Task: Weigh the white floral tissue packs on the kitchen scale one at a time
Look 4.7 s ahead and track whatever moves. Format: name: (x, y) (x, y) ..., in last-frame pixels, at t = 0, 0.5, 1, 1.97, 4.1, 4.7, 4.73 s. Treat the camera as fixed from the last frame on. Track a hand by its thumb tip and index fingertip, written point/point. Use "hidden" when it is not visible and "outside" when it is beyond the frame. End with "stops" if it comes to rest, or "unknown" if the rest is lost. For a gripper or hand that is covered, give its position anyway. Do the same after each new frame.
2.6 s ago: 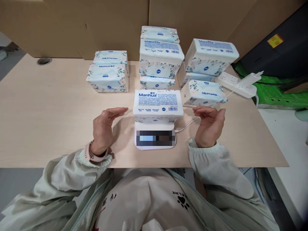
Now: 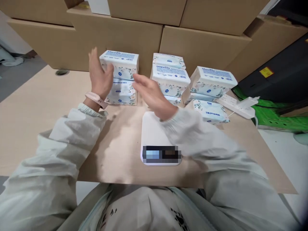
white floral tissue pack: (171, 81) (172, 83) (117, 78) stops
white floral tissue pack: (172, 100) (172, 100) (172, 100) (172, 100) (164, 96) (165, 119) (165, 119)
left hand: (114, 67)/(102, 51) (154, 87)/(161, 83) (131, 137)/(136, 116) (121, 128)/(136, 121) (147, 87)/(157, 91) (131, 125)/(142, 113) (128, 125)/(140, 112)
right hand: (129, 80)/(131, 78) (189, 96)/(184, 83) (197, 138)/(193, 125) (200, 136)/(193, 136) (176, 98)/(178, 93) (197, 140)/(194, 124) (201, 139)/(197, 124)

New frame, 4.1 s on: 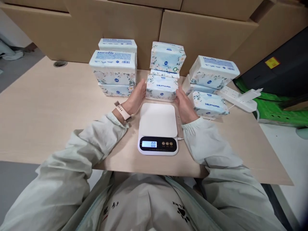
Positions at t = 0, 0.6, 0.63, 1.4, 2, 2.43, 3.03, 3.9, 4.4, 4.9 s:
white floral tissue pack: (162, 88) (161, 109) (161, 109) (161, 109) (161, 109) (161, 109) (161, 111) (109, 99) (107, 98) (107, 98)
white floral tissue pack: (167, 57) (167, 57) (167, 57) (167, 57) (167, 57) (167, 57) (167, 57) (167, 57) (169, 63) (171, 71)
left hand: (144, 77)/(155, 83) (126, 114)/(138, 104) (123, 113)/(136, 102) (114, 110)/(133, 101) (119, 112)/(138, 105) (122, 112)/(140, 105) (126, 116)/(137, 104) (96, 102)/(87, 89) unknown
right hand: (174, 90)/(177, 86) (193, 130)/(190, 115) (197, 130)/(193, 115) (218, 130)/(200, 127) (220, 130)/(200, 128) (218, 129)/(198, 130) (185, 123)/(183, 111) (114, 110)/(115, 96) unknown

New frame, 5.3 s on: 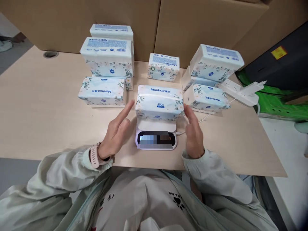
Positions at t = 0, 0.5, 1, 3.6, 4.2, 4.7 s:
white floral tissue pack: (160, 103) (93, 74) stops
left hand: (129, 121)/(133, 99) (116, 113)/(131, 97) (116, 112)/(130, 97) (150, 80)/(152, 69) (119, 117)/(126, 109) (118, 116)/(125, 109)
right hand: (184, 126)/(186, 106) (211, 116)/(196, 108) (213, 115)/(195, 110) (186, 82)/(182, 69) (211, 125)/(204, 116) (209, 123)/(201, 120)

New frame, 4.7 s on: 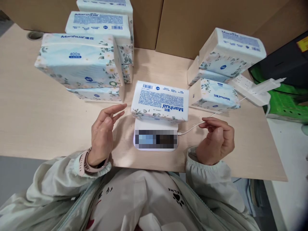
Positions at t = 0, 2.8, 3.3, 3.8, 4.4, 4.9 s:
white floral tissue pack: (215, 96) (221, 93) (163, 106) stops
left hand: (112, 115)/(121, 107) (207, 75)/(217, 89) (132, 102)/(153, 89) (118, 103)/(139, 95) (103, 104)/(131, 90) (107, 106)/(129, 90)
right hand: (218, 127)/(207, 123) (251, 93)/(230, 95) (190, 116)/(182, 100) (214, 104)/(197, 102) (212, 105)/(198, 102) (217, 104)/(202, 102)

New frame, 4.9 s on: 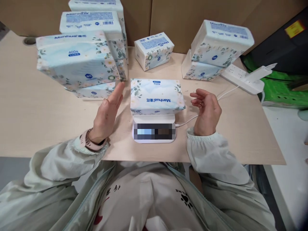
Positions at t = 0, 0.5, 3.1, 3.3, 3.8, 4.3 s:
white floral tissue pack: (221, 43) (221, 43) (169, 92) (158, 97) (154, 63) (154, 63)
left hand: (104, 99)/(124, 84) (115, 103)/(126, 89) (126, 106)/(144, 90) (119, 109)/(130, 89) (113, 106)/(127, 88) (113, 106)/(127, 89)
right hand: (209, 92)/(196, 92) (209, 93)/(196, 92) (194, 120)/(193, 92) (190, 112)/(186, 94) (205, 104)/(189, 103) (201, 107)/(186, 105)

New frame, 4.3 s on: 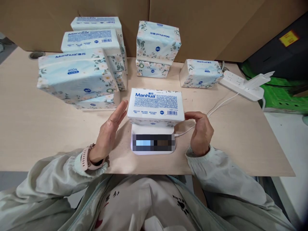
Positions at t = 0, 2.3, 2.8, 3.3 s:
white floral tissue pack: (201, 74) (209, 73) (156, 111) (156, 111)
left hand: (110, 119)/(125, 102) (175, 92)/(189, 78) (103, 117)/(119, 115) (103, 117)/(116, 122)
right hand: (200, 118)/(184, 115) (231, 98)/(243, 72) (200, 121)/(192, 109) (205, 119)/(189, 118)

